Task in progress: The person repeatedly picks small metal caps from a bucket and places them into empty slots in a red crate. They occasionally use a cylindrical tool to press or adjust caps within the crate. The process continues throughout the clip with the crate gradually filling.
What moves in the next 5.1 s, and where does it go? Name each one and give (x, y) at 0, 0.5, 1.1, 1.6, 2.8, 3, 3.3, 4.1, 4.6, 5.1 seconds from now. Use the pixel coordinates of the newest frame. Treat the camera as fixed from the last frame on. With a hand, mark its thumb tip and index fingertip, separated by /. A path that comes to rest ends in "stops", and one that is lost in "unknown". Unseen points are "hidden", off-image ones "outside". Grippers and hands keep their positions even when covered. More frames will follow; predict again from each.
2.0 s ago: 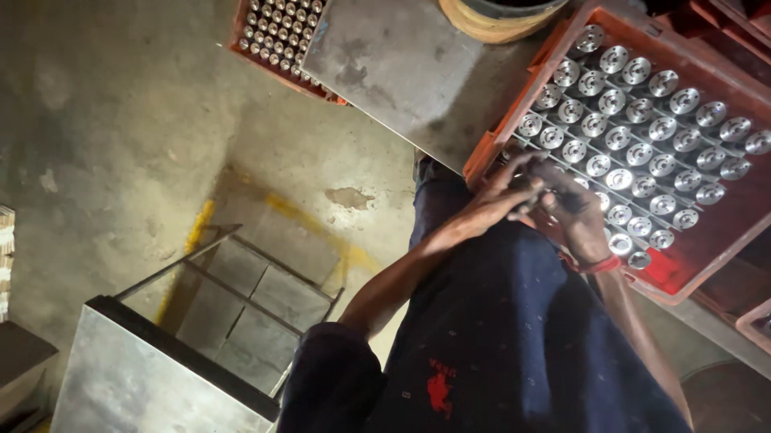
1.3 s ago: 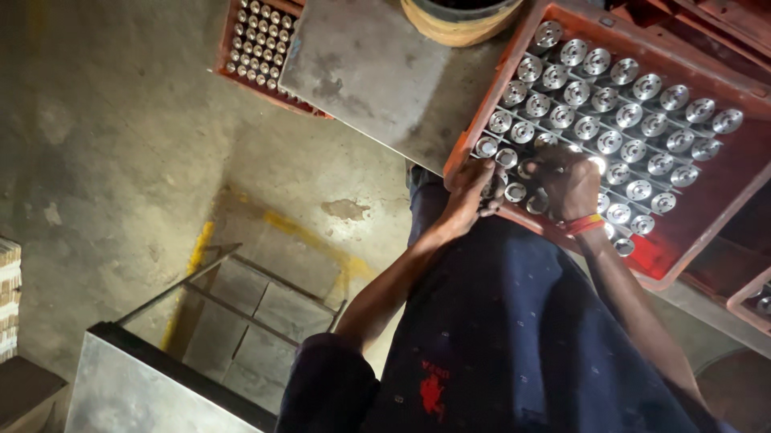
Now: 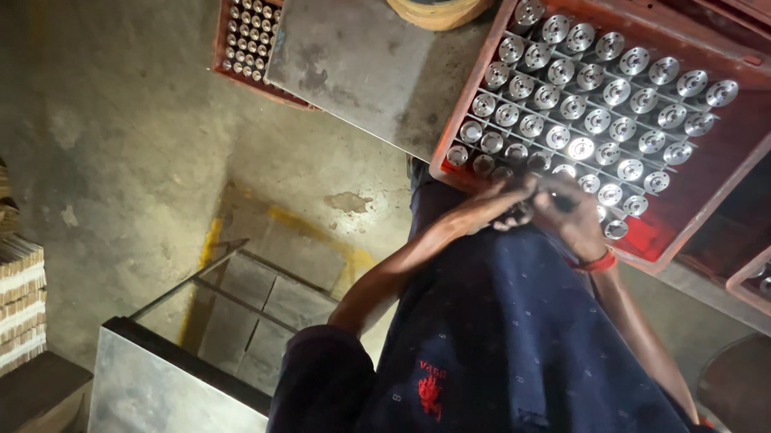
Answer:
handful of small dark caps: (514, 214) (498, 195) (522, 201) (523, 188) (556, 212) (536, 203) (525, 192) (460, 154) (492, 172) (473, 166)
left hand: (530, 183)/(533, 200) (505, 166)/(513, 179) (533, 172)/(540, 189) (540, 172)/(546, 168) (566, 202)/(579, 187) (550, 186)/(556, 185) (536, 169)/(535, 177) (447, 135)/(455, 133) (499, 149)/(501, 140) (471, 137)/(474, 141)
right hand: (537, 193)/(540, 180) (557, 174)/(569, 171) (589, 191)/(597, 183) (588, 177)/(594, 169) (580, 204)/(586, 190) (625, 211)/(633, 207) (636, 196)/(645, 189) (510, 110)/(506, 97) (504, 160)/(501, 146) (525, 98)/(534, 92)

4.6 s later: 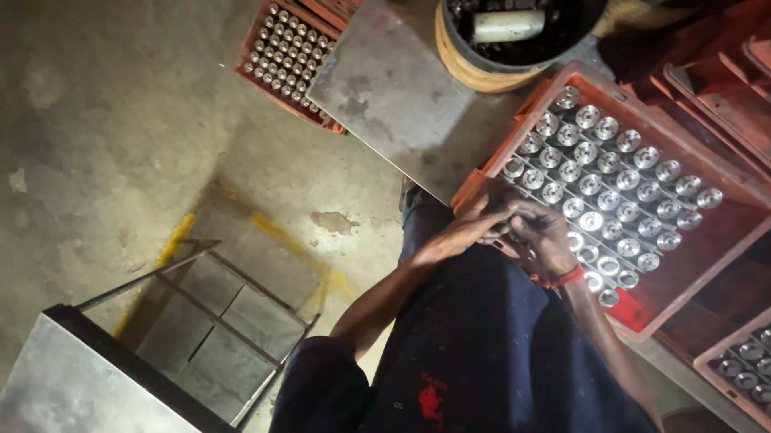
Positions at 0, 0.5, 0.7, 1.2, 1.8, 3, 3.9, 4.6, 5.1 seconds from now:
handful of small dark caps: (499, 227) (483, 218) (491, 218) (485, 222) hidden hidden hidden hidden hidden
handful of small dark caps: hidden hidden hidden hidden hidden outside (551, 231) (505, 241) (520, 243)
left hand: (510, 208)/(512, 200) (486, 192)/(487, 196) (499, 195)/(502, 199) (468, 180)/(515, 184) (491, 177)/(539, 174) outside (568, 225)/(574, 204) (517, 226)/(519, 226) (527, 222)/(536, 229)
right hand: (512, 219)/(510, 205) (537, 167)/(544, 163) (554, 176)/(559, 171) (550, 199)/(559, 195) (517, 229)/(524, 216) (619, 262)/(622, 258) (575, 247)/(580, 234) (567, 216)/(576, 213) (597, 248)/(609, 244)

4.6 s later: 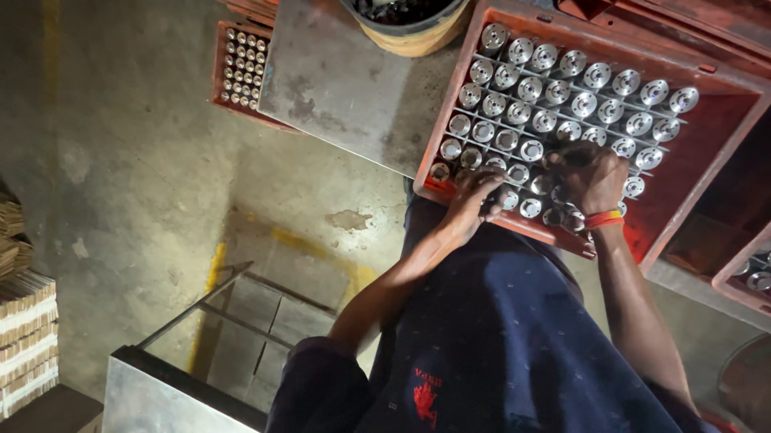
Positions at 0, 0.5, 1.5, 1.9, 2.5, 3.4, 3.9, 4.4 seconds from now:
handful of small dark caps: (490, 198) (507, 196) (508, 197) (516, 193) (514, 200) (480, 176) (469, 168) (447, 161)
left hand: (498, 180)/(502, 179) (509, 172)/(521, 177) (516, 179)/(522, 184) (531, 184)/(539, 180) (511, 180)/(524, 188) (470, 154)/(471, 144) (451, 134)/(453, 131) (427, 139)/(448, 134)
right hand: (552, 156)/(561, 150) (590, 182)/(603, 174) (605, 188)/(618, 186) (612, 173)/(621, 165) (629, 195)/(637, 193) (485, 182)/(490, 173) (468, 161)/(474, 153) (498, 79)/(500, 73)

